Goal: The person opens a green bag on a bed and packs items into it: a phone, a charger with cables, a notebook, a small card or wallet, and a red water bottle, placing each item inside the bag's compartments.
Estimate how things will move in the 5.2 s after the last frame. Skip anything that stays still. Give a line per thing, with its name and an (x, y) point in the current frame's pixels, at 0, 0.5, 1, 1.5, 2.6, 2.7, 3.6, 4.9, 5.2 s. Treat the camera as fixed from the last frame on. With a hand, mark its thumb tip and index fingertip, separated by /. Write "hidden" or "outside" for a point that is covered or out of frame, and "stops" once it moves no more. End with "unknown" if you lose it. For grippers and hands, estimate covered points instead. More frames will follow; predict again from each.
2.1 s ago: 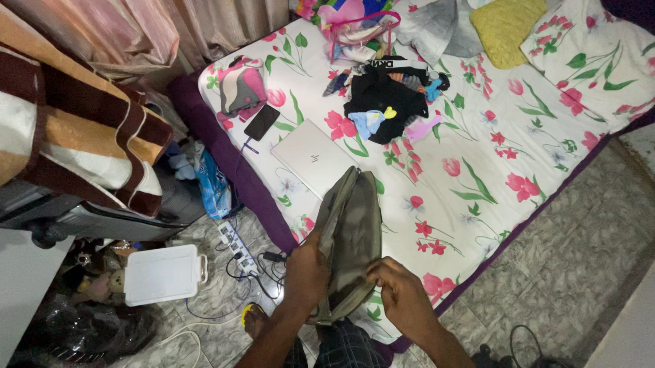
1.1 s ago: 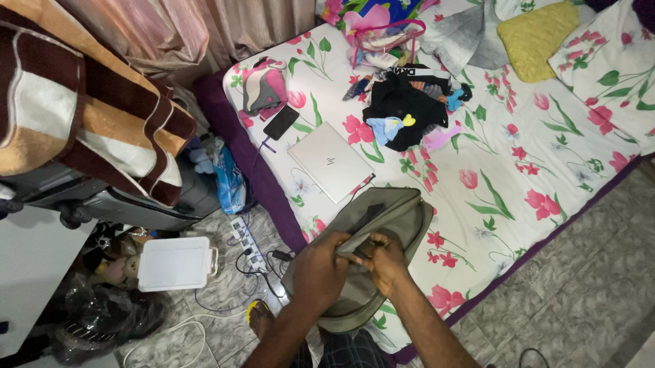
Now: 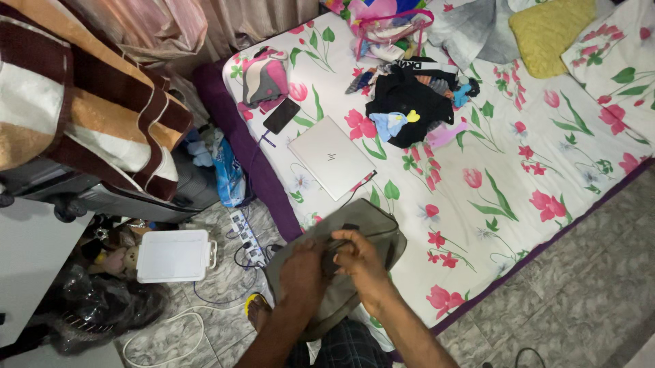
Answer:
olive green laptop bag: (340, 264) (347, 273) (331, 257) (331, 236) (313, 229) (312, 229) (344, 228) (338, 237) (340, 245)
silver laptop: (332, 157) (332, 157) (332, 157) (332, 157) (332, 160) (333, 159) (414, 228) (360, 223) (332, 235)
left hand: (328, 274)/(323, 251) (325, 240)/(319, 245) (297, 229)/(293, 235) (300, 214)/(299, 226) (282, 217)/(283, 225) (280, 215)/(284, 222) (331, 229)/(333, 239) (333, 235)/(331, 241) (315, 237)/(319, 245)
right hand: (336, 256)/(332, 236) (381, 233)/(376, 221) (387, 207)/(384, 203) (378, 182)/(380, 176) (325, 178)/(328, 156) (328, 178)/(329, 156) (418, 263)/(425, 244) (362, 252)/(364, 237) (337, 260)/(335, 243)

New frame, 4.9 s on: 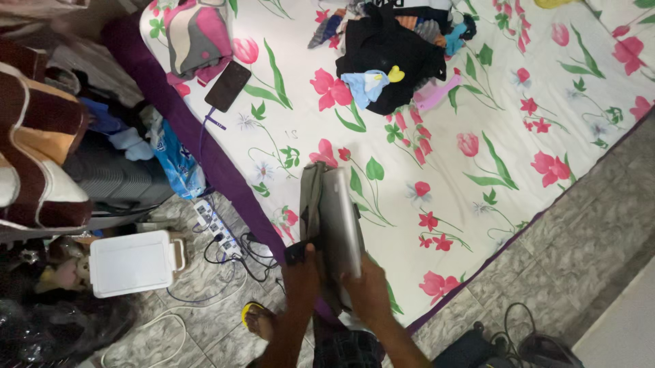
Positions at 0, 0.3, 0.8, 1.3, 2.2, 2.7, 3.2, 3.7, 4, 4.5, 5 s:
olive green laptop bag: (319, 233) (322, 243) (328, 234) (410, 212) (377, 192) stops
silver laptop: (342, 225) (310, 238) (323, 233) (394, 209) hidden hidden hidden hidden hidden hidden hidden
black laptop charger with cables: (254, 245) (254, 245) (254, 245) (254, 245) (254, 245) (254, 245) (249, 238) (223, 246) (183, 248) (61, 321) outside
left hand: (311, 246)/(309, 249) (288, 252)/(295, 257) (308, 246)/(310, 254) (387, 239)/(392, 240) (248, 271)/(252, 266) (219, 250)/(217, 243) (226, 249)/(222, 241) (217, 245)/(218, 242) (212, 246)/(209, 243) (101, 252)/(108, 235) outside/(38, 301)
right hand: (345, 273)/(348, 251) (318, 278)/(313, 257) (315, 280)/(315, 264) (385, 249)/(397, 241) (280, 244)/(280, 238) (241, 228)/(244, 227) (237, 239)/(238, 236) (223, 233)/(223, 233) (207, 240)/(206, 233) (176, 278)/(181, 275) (85, 260)/(103, 276)

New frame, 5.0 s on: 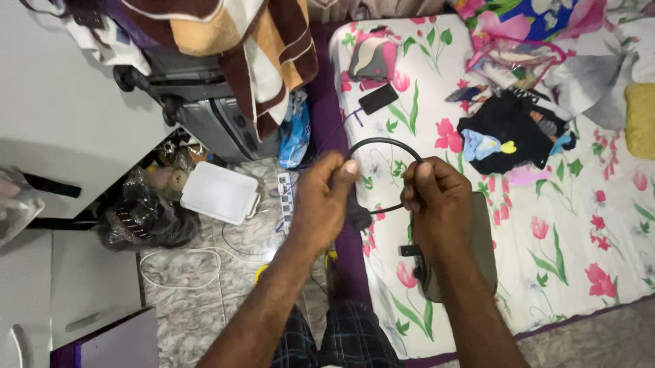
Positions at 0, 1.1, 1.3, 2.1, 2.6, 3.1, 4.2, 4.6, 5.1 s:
black laptop charger with cables: (377, 182) (387, 110) (348, 65) (440, 150) (412, 117) (338, 55) (424, 164) (304, 88) (389, 140)
left hand: (357, 162)/(350, 175) (396, 56)/(426, 91) (358, 25)/(384, 65) (425, 195)/(392, 202) (383, 95)/(396, 140) outside/(310, 9) (414, 202)/(416, 191) (295, 74)/(311, 49) (395, 164)/(374, 151)
right hand: (422, 164)/(409, 179) (366, 212)/(367, 221) (373, 224)/(366, 233) (447, 101)/(428, 132) (404, 176)/(372, 161) (385, 207)/(370, 219) (425, 130)/(406, 107) (374, 234)/(367, 245) (465, 132)/(446, 145)

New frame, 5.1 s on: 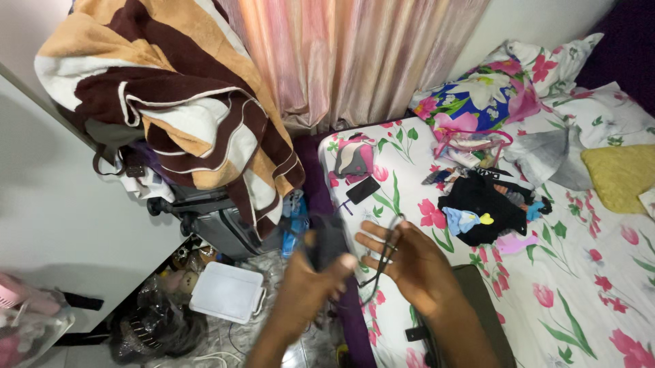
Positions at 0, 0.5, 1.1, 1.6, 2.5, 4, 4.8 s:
black laptop charger with cables: (333, 248) (356, 257) (365, 265) (313, 243) (343, 257) (347, 261) (425, 313)
left hand: (353, 258)/(341, 247) (385, 278)/(364, 258) (399, 293)/(380, 270) (332, 245)/(335, 230) (362, 276)/(360, 268) (372, 261)/(366, 269) (448, 321)/(426, 313)
right hand: (407, 225)/(395, 236) (381, 230)/(360, 224) (387, 233)/(367, 231) (353, 285)/(345, 272) (401, 240)/(391, 253) (431, 261)/(422, 264) (433, 311)/(442, 278)

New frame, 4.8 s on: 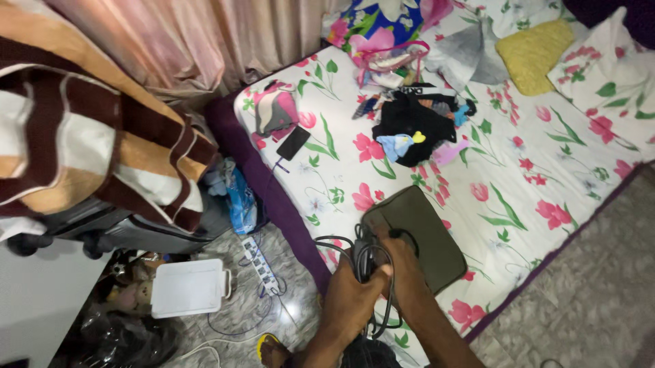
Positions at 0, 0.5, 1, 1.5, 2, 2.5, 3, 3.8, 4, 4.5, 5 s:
olive green laptop bag: (418, 240) (418, 240) (418, 240) (417, 242) (424, 239) (423, 244) (450, 237) (449, 244) (449, 243) (447, 241) (440, 248)
silver laptop: hidden hidden hidden hidden (407, 249) (397, 249) (435, 223) (441, 226) (441, 225) (436, 225) (418, 238)
black laptop charger with cables: (365, 264) (398, 271) (445, 282) (432, 286) (417, 277) (426, 270) (454, 252) (451, 242) (453, 241) (440, 248) hidden
left hand: (385, 267)/(366, 264) (398, 276)/(388, 270) (399, 273)/(402, 272) (383, 245)/(385, 252) (391, 239)/(400, 243) (388, 254)/(385, 261) (435, 239)/(433, 241) (433, 240)/(435, 243) (436, 237)/(438, 241) (431, 238)/(433, 239) (416, 251)/(411, 252)
right hand: (374, 258)/(375, 224) (385, 279)/(389, 258) (437, 260)/(439, 257) (426, 268)/(429, 263) (409, 275)/(423, 250) (430, 254)/(438, 249) (471, 237)/(464, 238) (480, 230)/(471, 235) (472, 241)/(477, 246) (454, 240)/(456, 251) (420, 235)/(427, 235)

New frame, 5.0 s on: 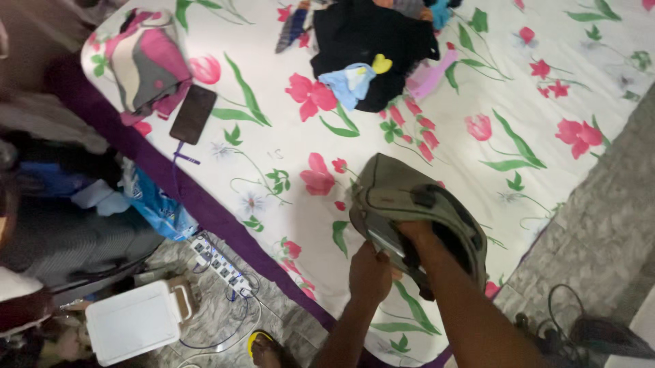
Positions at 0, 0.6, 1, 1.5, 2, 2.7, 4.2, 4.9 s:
olive green laptop bag: (418, 223) (399, 212) (399, 212) (399, 212) (399, 212) (399, 212) (426, 228) (429, 229)
silver laptop: (384, 240) hidden hidden hidden hidden hidden hidden (405, 251)
black smartphone: (192, 114) (192, 114) (192, 114) (203, 121) (212, 123) (329, 173) (406, 231) hidden
purple charging cable: (175, 163) (175, 163) (175, 163) (176, 206) (190, 220) (212, 197) stops
left hand: (385, 251)/(380, 250) (266, 228)/(272, 228) (177, 175)/(178, 172) (187, 148)/(181, 154) (204, 165)/(205, 165) (326, 248)/(329, 227) (411, 176)/(395, 177) (407, 191)/(392, 185)
right hand: (389, 212)/(399, 205) (285, 242)/(284, 226) (206, 152)/(212, 144) (207, 143)/(205, 144) (209, 145)/(213, 144) (325, 202)/(324, 202) (430, 248)/(423, 241) (399, 210)/(397, 208)

